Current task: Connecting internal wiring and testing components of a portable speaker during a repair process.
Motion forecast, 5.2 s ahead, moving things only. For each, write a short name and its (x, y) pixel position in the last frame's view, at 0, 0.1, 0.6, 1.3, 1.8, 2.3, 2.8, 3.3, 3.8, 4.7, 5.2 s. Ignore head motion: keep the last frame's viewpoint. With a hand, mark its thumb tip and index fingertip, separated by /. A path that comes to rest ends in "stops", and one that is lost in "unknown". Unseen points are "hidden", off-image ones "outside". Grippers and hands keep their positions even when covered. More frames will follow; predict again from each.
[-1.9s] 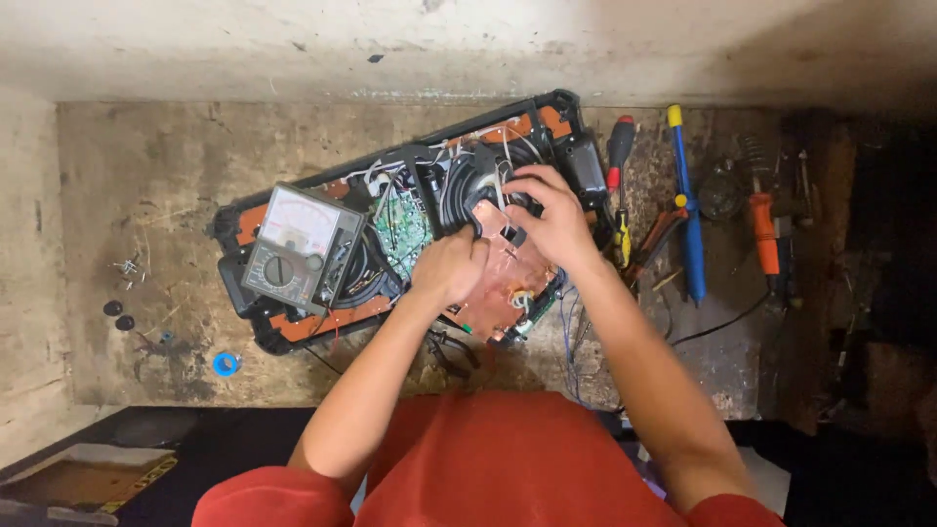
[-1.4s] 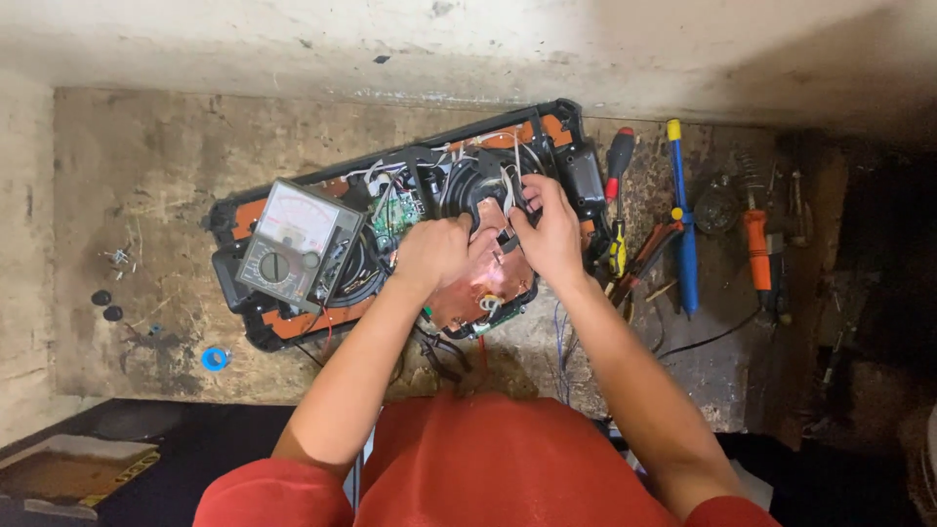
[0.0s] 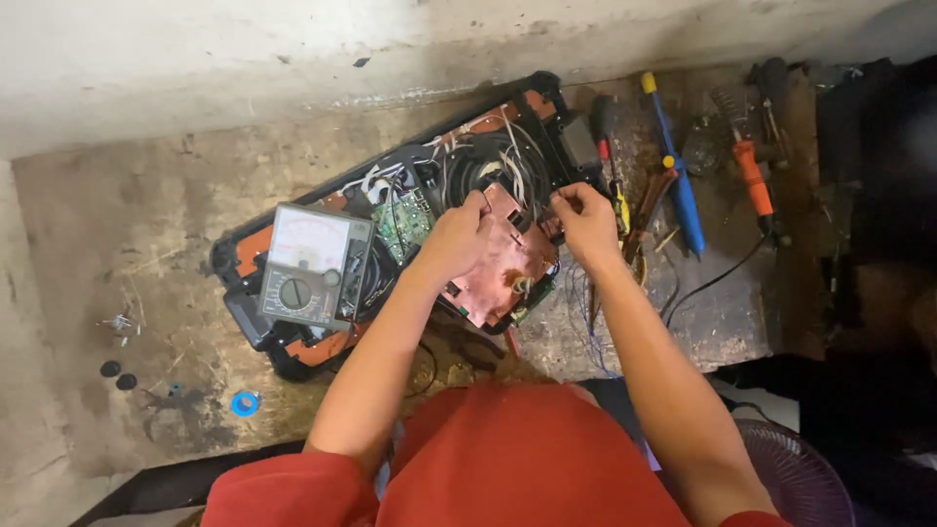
grey speaker control panel with copper foil backing: (493, 261) (494, 263) (500, 267) (463, 235) (440, 226) (450, 230) (463, 230) (430, 201) (417, 194) (426, 188) (428, 191)
left hand: (492, 222)/(486, 218) (491, 218)/(486, 217) (495, 223)/(486, 219) (425, 241)/(404, 202) (366, 198)/(367, 190) (376, 203)/(366, 181) (381, 199)/(377, 179) (346, 149)/(355, 138) (329, 130)/(343, 138) (334, 127)/(324, 118) (334, 148)/(314, 137)
right hand: (557, 200)/(555, 196) (555, 201)/(554, 202) (542, 257)/(539, 237) (574, 159)/(553, 140) (517, 235)/(498, 210) (501, 250)/(495, 217) (555, 231)/(542, 201) (509, 191)/(493, 166) (495, 193)/(486, 171) (514, 202)/(511, 202) (505, 201)/(505, 203)

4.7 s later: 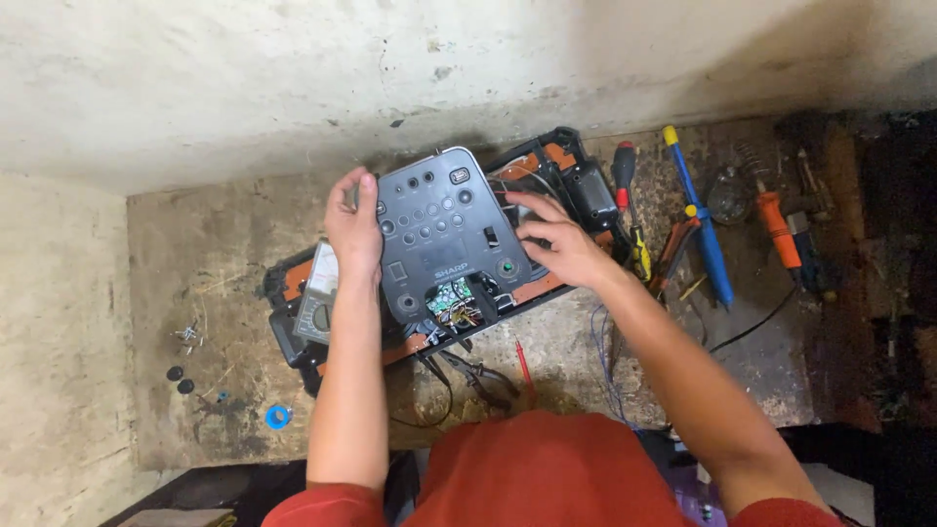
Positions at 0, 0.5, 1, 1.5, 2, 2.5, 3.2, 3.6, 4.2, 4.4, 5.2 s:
grey speaker control panel with copper foil backing: (442, 228) (442, 231) (449, 241) (452, 253) (443, 246) (450, 253) (468, 257) (471, 261) (485, 253) (467, 260) (467, 260)
red rocker switch with blue wires: (605, 351) (605, 351) (605, 351) (605, 351) (605, 351) (616, 345) (895, 431) (638, 320) (603, 320) (547, 378) (534, 381)
left hand: (367, 175)/(361, 168) (364, 192)/(349, 184) (384, 218)/(360, 206) (386, 235)/(364, 228) (362, 233)/(355, 231) (366, 239)/(368, 237) (379, 249)/(386, 242) (390, 251)/(395, 248) (465, 261)/(398, 239) (557, 350)/(551, 298) (525, 398)/(528, 383)
right hand: (522, 244)/(519, 243) (514, 243)/(515, 244) (501, 274)/(497, 238) (503, 278)/(504, 252) (621, 268)/(614, 251) (620, 296)/(629, 278) (893, 379)/outside (660, 274)/(645, 264) (630, 304)/(607, 294) (547, 348)/(550, 355) (726, 170)/(692, 171)

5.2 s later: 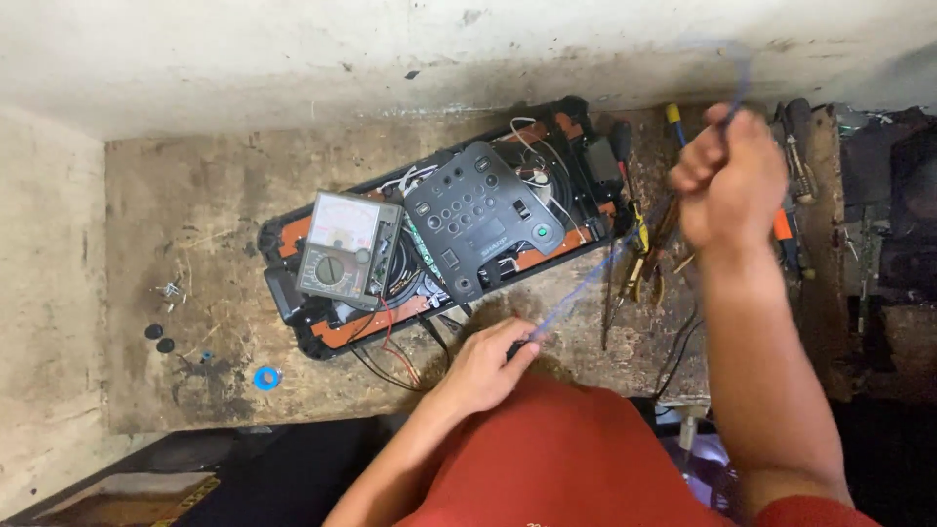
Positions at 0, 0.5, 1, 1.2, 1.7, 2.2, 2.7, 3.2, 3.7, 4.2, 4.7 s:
grey speaker control panel with copper foil backing: (474, 217) (474, 217) (480, 216) (478, 224) (483, 229) (502, 234) (491, 224) (483, 208) stops
red rocker switch with blue wires: (586, 281) (578, 270) (541, 213) (524, 227) (534, 226) (541, 222) (548, 218) (542, 212) (506, 220) stops
left hand: (535, 346)/(537, 333) (541, 324)/(534, 302) (476, 197)/(450, 163) (475, 194)/(441, 165) (488, 197)/(458, 184) (504, 208)/(478, 199) (482, 178)/(463, 179) (458, 145)/(448, 163) stops
right hand: (745, 119)/(715, 119) (588, 195)/(580, 188) (534, 224)/(533, 216) (519, 240)/(515, 235) (537, 238)/(535, 226) (539, 238)/(544, 243) (550, 217)/(550, 217) (556, 209)/(549, 182) (527, 198)/(547, 174) (535, 200)/(547, 187) (545, 194)/(548, 192)

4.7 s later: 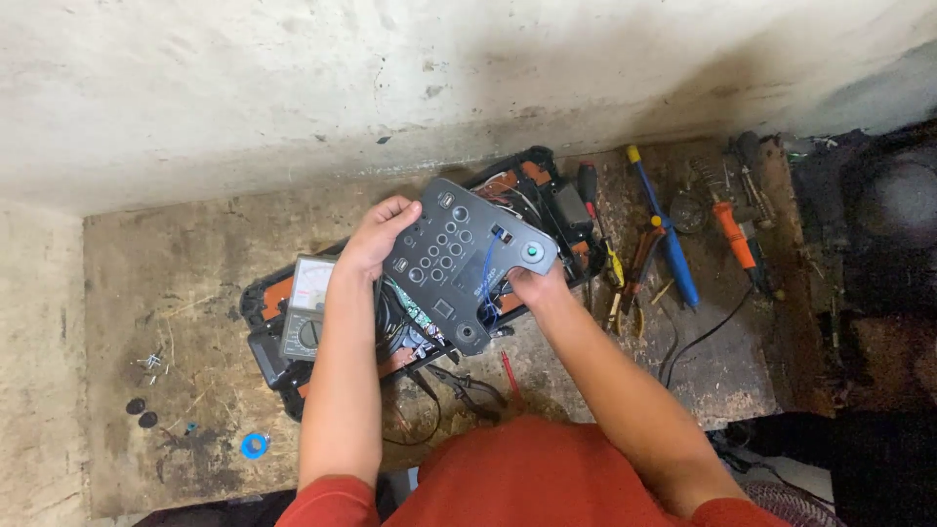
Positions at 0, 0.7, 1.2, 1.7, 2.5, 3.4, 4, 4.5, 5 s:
grey speaker control panel with copper foil backing: (460, 261) (479, 260) (467, 251) (492, 244) (483, 253) (476, 253) (468, 266) (477, 271) (474, 271)
red rocker switch with blue wires: (489, 272) (491, 264) (466, 270) (474, 238) (517, 245) (580, 275) (560, 274) (535, 235) (532, 234)
left hand: (426, 206)/(420, 221) (458, 211)/(440, 217) (452, 216)/(464, 185) (515, 278)/(457, 197) (497, 317)/(493, 270) (479, 301)/(474, 267) (494, 317)/(500, 289) (489, 319)/(512, 302) (492, 321)/(512, 304)
right hand: (519, 241)/(522, 238) (523, 235)/(523, 245) (513, 219)/(516, 205) (511, 214)/(521, 208) (542, 224)/(541, 217) (642, 331)/(645, 329) (501, 213)/(489, 202) (540, 243)/(544, 232) (538, 246)/(541, 238)

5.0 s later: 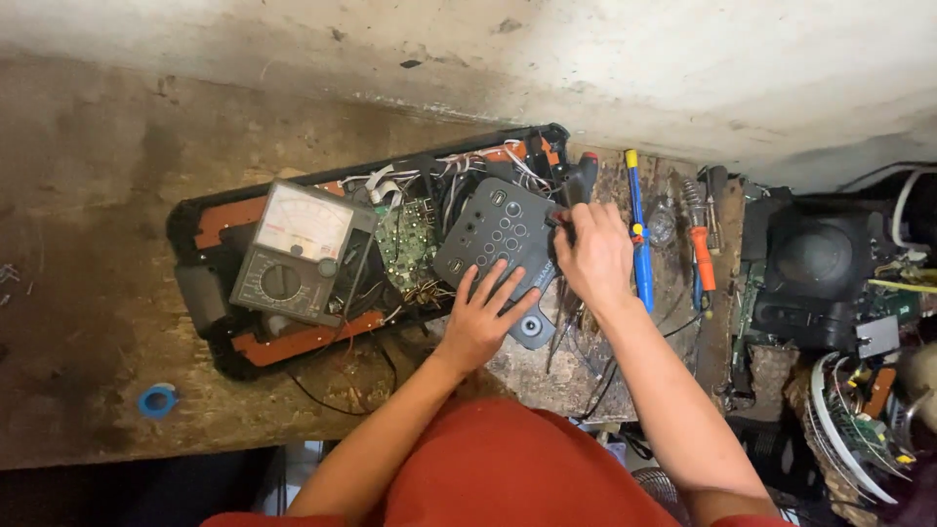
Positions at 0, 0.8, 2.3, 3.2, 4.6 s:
grey speaker control panel with copper foil backing: (504, 246) (512, 245) (491, 197) (478, 236) (480, 262)
red rocker switch with blue wires: (559, 218) (560, 223) (577, 188) (560, 271) (529, 282)
left hand: (511, 302)/(541, 290) (516, 308)/(545, 291) (510, 220)/(508, 150) (469, 235)/(481, 203) (507, 244)/(483, 234)
right hand: (561, 232)/(570, 225) (599, 213)/(590, 202) (607, 156)/(588, 156) (597, 217)/(589, 207) (527, 269)/(537, 257)

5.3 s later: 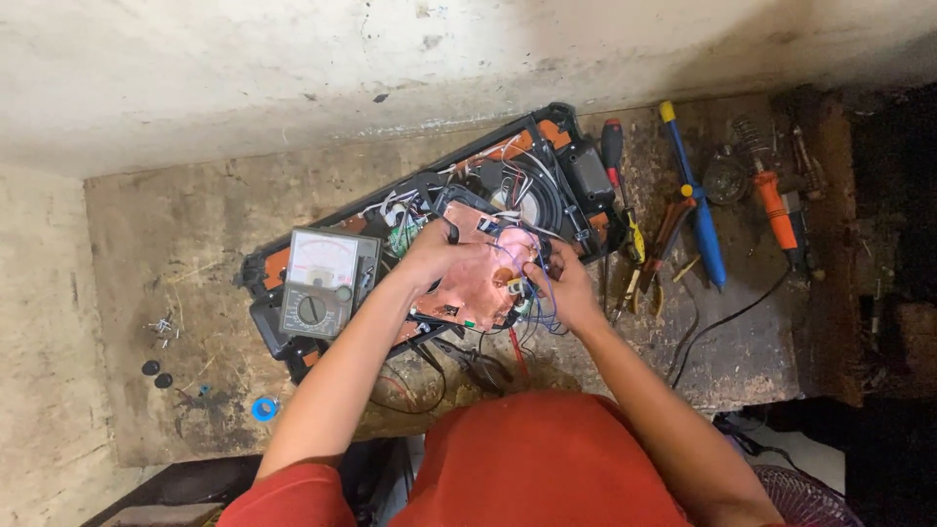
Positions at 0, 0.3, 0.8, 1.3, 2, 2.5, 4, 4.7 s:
grey speaker control panel with copper foil backing: (476, 269) (479, 272) (481, 271) (480, 272) (483, 275) (490, 275) (528, 292) (470, 292)
red rocker switch with blue wires: (530, 275) (537, 275) (541, 286) (545, 288) (546, 290) (552, 271) (555, 273) (568, 275)
left hand: (484, 253)/(470, 248) (500, 259)/(486, 243) (493, 254)/(483, 236) (493, 250)/(481, 246) (481, 247)/(471, 243) (489, 254)/(477, 253) (505, 264)/(490, 233) (483, 288)/(461, 234)
right hand: (530, 266)/(546, 246) (532, 266)/(544, 244) (527, 265)/(542, 241) (529, 266)/(542, 243) (533, 259)/(543, 251) (533, 266)/(527, 267) (518, 256)/(522, 234) (590, 265)/(539, 271)

